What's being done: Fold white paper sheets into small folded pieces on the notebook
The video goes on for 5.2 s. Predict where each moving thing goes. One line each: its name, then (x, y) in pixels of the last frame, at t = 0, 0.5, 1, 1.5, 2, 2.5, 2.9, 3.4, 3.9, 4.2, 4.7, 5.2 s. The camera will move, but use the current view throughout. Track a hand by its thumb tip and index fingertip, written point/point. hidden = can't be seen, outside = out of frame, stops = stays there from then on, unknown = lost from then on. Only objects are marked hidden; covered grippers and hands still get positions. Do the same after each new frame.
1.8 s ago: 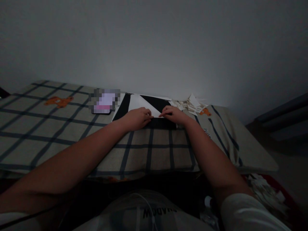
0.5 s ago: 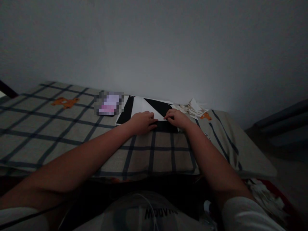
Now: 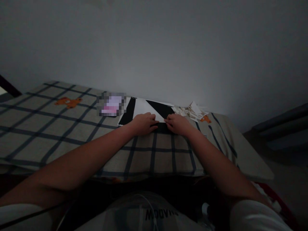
white paper sheet: (147, 110) (147, 110) (147, 110) (146, 110) (146, 111) (146, 110) (146, 110) (147, 111) (150, 112) (152, 107) (154, 100) (156, 105)
left hand: (158, 127)/(159, 123) (157, 128)/(158, 124) (157, 128)/(157, 124) (157, 128)/(159, 123) (157, 128)/(159, 123) (157, 128)/(158, 123) (157, 128)/(157, 123) (157, 127)/(158, 123) (157, 126)/(158, 125) (155, 121)/(153, 123) (148, 106)/(145, 111) (149, 112)/(149, 111)
right hand: (167, 124)/(166, 123) (163, 121)/(163, 121) (160, 118)/(159, 118) (153, 111)/(153, 112) (147, 106)/(146, 106) (149, 107)/(148, 107) (160, 118)/(158, 117) (171, 127)/(171, 127) (162, 116)/(160, 110) (160, 114)/(161, 115) (160, 110)/(162, 110) (163, 109)/(164, 110)

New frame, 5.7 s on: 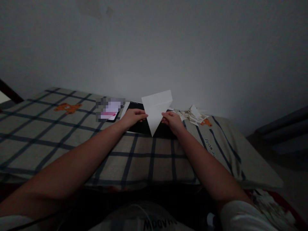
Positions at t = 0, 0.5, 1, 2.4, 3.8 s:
white paper sheet: (156, 108) (155, 109) (156, 109) (153, 120) (154, 121)
left hand: (148, 116)/(148, 115) (146, 114)/(146, 114) (146, 113)/(146, 114) (148, 132)/(151, 126) (149, 119)/(149, 116)
right hand: (161, 113)/(164, 115) (163, 111)/(164, 114) (172, 107)/(174, 108) (169, 123)/(166, 124) (161, 124)/(160, 124)

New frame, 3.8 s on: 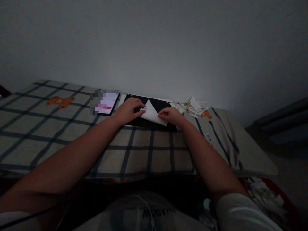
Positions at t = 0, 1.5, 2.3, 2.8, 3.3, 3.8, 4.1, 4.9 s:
left hand: (146, 111)/(146, 109) (150, 118)/(148, 111) (150, 121)/(148, 107) (151, 122)/(149, 110) (152, 124)/(149, 110) (152, 125)/(148, 110) (152, 124)/(148, 110) (148, 119)/(146, 107)
right hand: (159, 116)/(158, 117) (153, 120)/(155, 121) (154, 120)/(150, 114) (155, 118)/(151, 115) (153, 122)/(151, 115) stops

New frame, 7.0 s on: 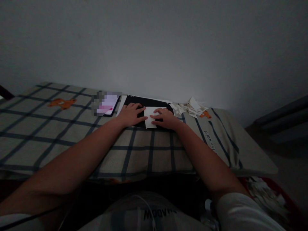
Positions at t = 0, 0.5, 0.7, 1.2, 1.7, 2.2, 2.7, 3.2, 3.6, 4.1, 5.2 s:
left hand: (147, 117)/(146, 108) (147, 114)/(146, 109) (148, 118)/(146, 109) (149, 121)/(148, 108) (149, 121)/(151, 112) (147, 118)/(148, 109) (148, 118)/(149, 109) (147, 119)/(148, 110) (148, 123)/(149, 109) (149, 123)/(149, 109) (146, 110)/(146, 108)

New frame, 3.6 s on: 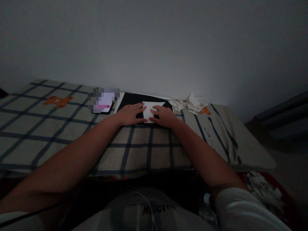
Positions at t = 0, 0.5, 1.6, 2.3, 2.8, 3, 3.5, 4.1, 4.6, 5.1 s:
left hand: (146, 121)/(147, 106) (147, 120)/(147, 106) (144, 107)/(145, 105) (144, 108)/(146, 104) (145, 111)/(145, 103) (144, 116)/(146, 104) (145, 121)/(147, 106) (147, 116)/(148, 106) (144, 108)/(145, 104) (144, 111)/(144, 105)

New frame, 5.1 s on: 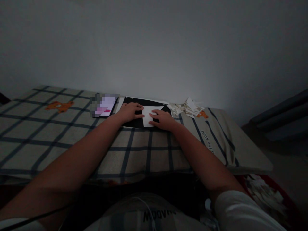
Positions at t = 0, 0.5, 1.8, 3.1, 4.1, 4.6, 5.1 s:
left hand: (144, 115)/(144, 109) (143, 108)/(143, 110) (145, 118)/(143, 119) (146, 120)/(150, 118) (144, 121)/(148, 121) (149, 118)/(149, 118) (149, 118)/(149, 118)
right hand: (150, 123)/(149, 114) (150, 123)/(149, 115) (152, 119)/(153, 116) (150, 120)/(150, 121) (152, 125)/(149, 125) (152, 120)/(151, 119) (153, 119)/(152, 119)

